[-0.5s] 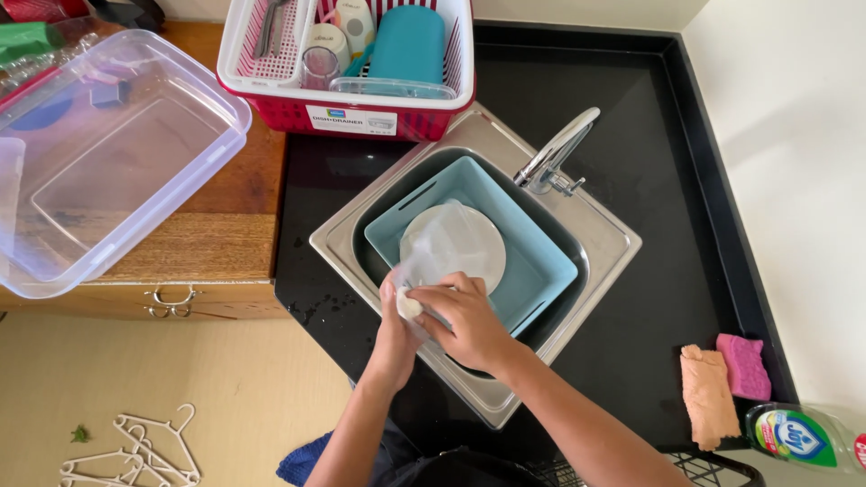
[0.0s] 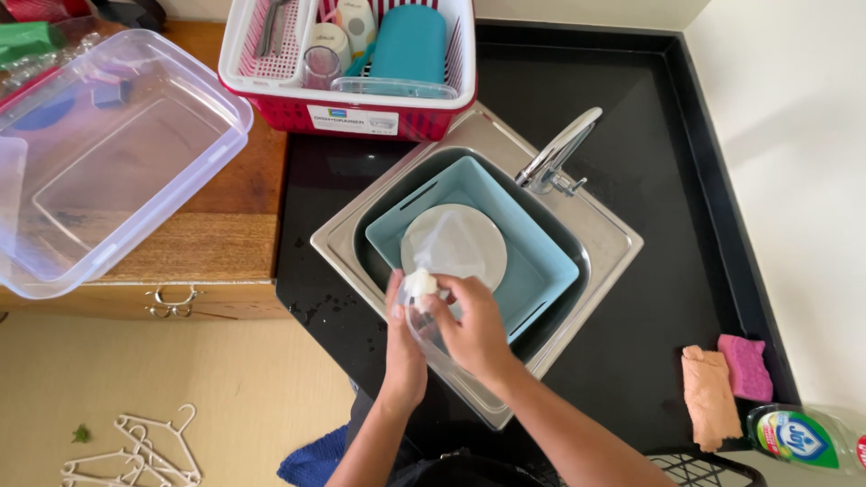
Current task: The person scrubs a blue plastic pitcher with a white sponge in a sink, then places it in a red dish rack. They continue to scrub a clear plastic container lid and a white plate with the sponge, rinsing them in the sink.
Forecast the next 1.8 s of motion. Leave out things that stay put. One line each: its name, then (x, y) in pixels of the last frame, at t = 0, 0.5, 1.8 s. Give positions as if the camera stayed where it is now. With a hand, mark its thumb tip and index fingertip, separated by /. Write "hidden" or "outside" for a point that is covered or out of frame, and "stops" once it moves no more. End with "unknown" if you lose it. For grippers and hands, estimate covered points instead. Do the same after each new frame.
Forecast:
clear plastic container lid: (436, 291) (417, 272) (458, 286)
white sponge: (422, 285) (454, 295) (436, 287)
left hand: (395, 306)/(395, 280) (426, 322)/(398, 275) (405, 284)/(422, 251)
right hand: (427, 301)/(430, 281) (465, 307)/(447, 294) (440, 324)/(435, 283)

